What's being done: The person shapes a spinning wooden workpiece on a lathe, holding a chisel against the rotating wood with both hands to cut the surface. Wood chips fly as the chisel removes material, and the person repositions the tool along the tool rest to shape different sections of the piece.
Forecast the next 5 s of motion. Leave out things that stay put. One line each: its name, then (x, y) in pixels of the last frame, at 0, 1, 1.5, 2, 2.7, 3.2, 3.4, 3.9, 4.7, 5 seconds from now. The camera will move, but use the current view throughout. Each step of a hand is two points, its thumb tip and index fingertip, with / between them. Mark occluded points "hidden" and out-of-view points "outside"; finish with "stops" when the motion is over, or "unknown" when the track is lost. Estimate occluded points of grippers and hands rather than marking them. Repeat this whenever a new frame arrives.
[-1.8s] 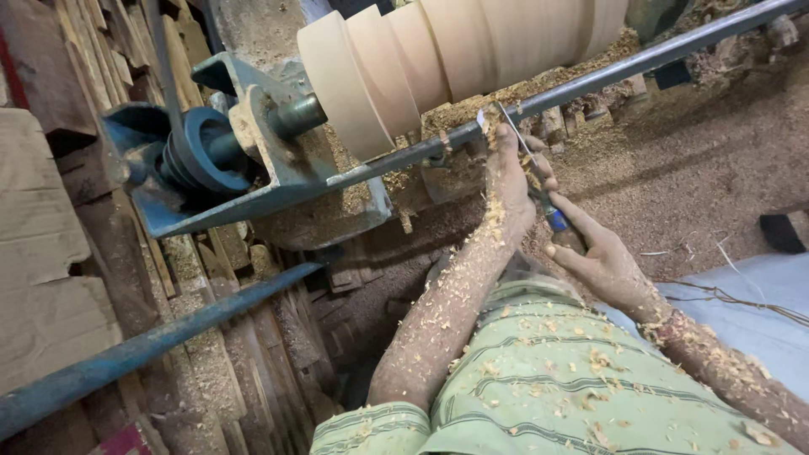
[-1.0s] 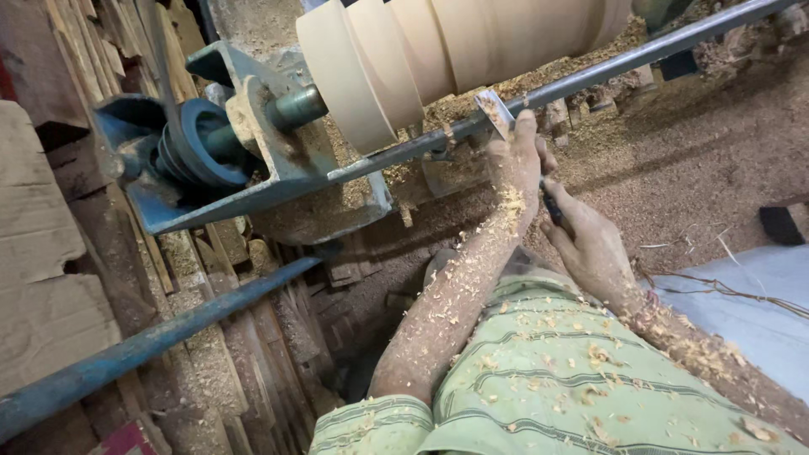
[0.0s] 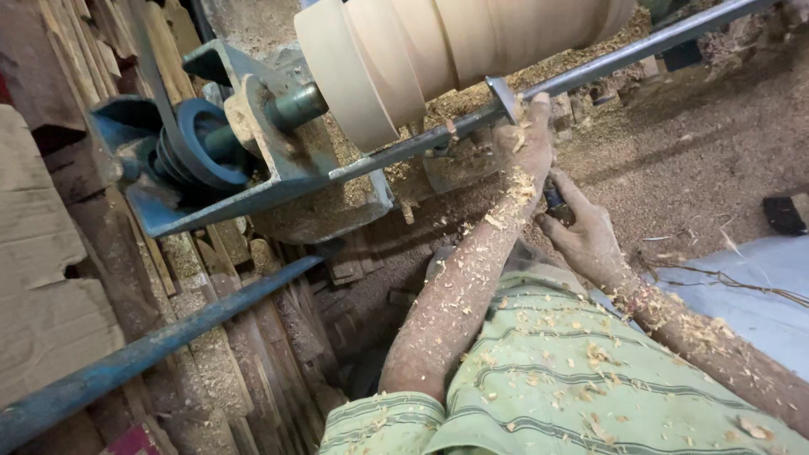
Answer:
left hand: (543, 98)/(546, 117) (530, 91)/(536, 110) (535, 88)/(542, 112) (517, 91)/(531, 110) (531, 97)/(532, 108) (513, 95)/(532, 111) (519, 94)/(531, 108) (533, 98)/(535, 116) (532, 101)/(536, 108) (531, 97)/(541, 103)

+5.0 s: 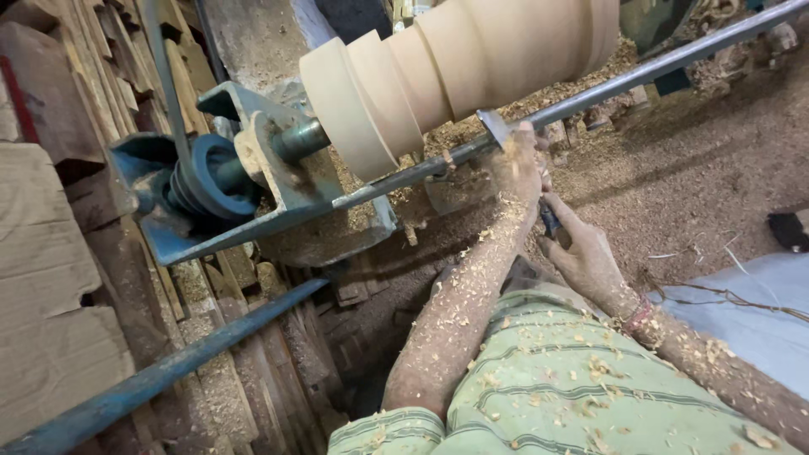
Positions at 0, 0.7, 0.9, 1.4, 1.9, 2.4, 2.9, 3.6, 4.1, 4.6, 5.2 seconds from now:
flat steel chisel with blue handle: (527, 178) (515, 178) (515, 178) (511, 177) (508, 176) (514, 174) (519, 175) stops
left hand: (525, 125)/(535, 130) (504, 125)/(523, 137) (501, 126)/(522, 138) (497, 123)/(524, 142) (494, 124)/(518, 146) (508, 123)/(524, 139) (523, 122)/(532, 135) (508, 121)/(523, 134) (529, 123)/(536, 137) (505, 123)/(518, 137) (517, 123)/(533, 147)
right hand: (542, 244)/(546, 194) (537, 237)/(540, 187) (539, 237)/(540, 186) (548, 234)/(537, 182) (535, 234)/(531, 183) (535, 237)/(537, 190) (526, 239)/(535, 193) (537, 239)/(538, 187) (536, 241)/(544, 193) (540, 233)/(538, 183) (538, 242)/(544, 190)

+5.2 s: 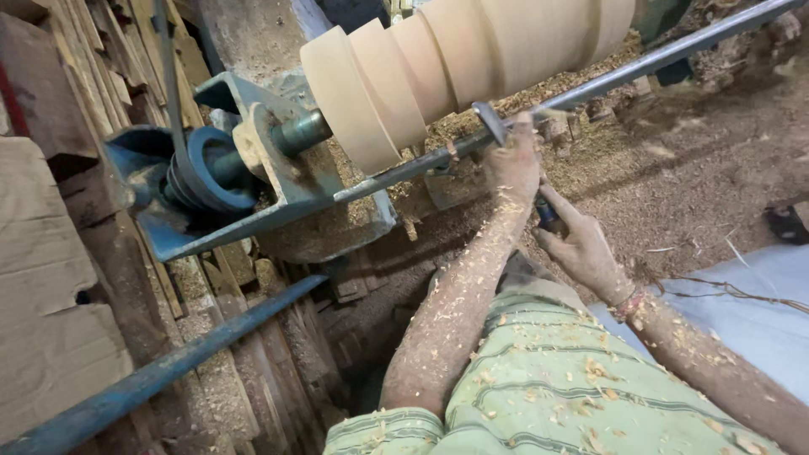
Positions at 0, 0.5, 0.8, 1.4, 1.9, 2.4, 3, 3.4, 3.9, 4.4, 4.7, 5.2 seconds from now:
left hand: (519, 116)/(535, 140) (525, 106)/(537, 134) (530, 109)/(540, 138) (496, 113)/(530, 136) (506, 116)/(545, 142) (496, 110)/(540, 139) (491, 115)/(535, 142) (472, 124)/(521, 150) (532, 122)/(531, 143) (529, 125)/(531, 137) (521, 127)/(525, 141) (535, 126)/(536, 144)
right hand: (540, 236)/(545, 184) (543, 232)/(549, 181) (539, 234)/(546, 185) (529, 236)/(540, 182) (542, 242)/(555, 189) (535, 236)/(546, 183) (531, 238)/(540, 188) (528, 233)/(530, 188) (524, 237)/(535, 186) (533, 240)/(536, 189) (534, 237)/(530, 186) (535, 235)/(537, 186)

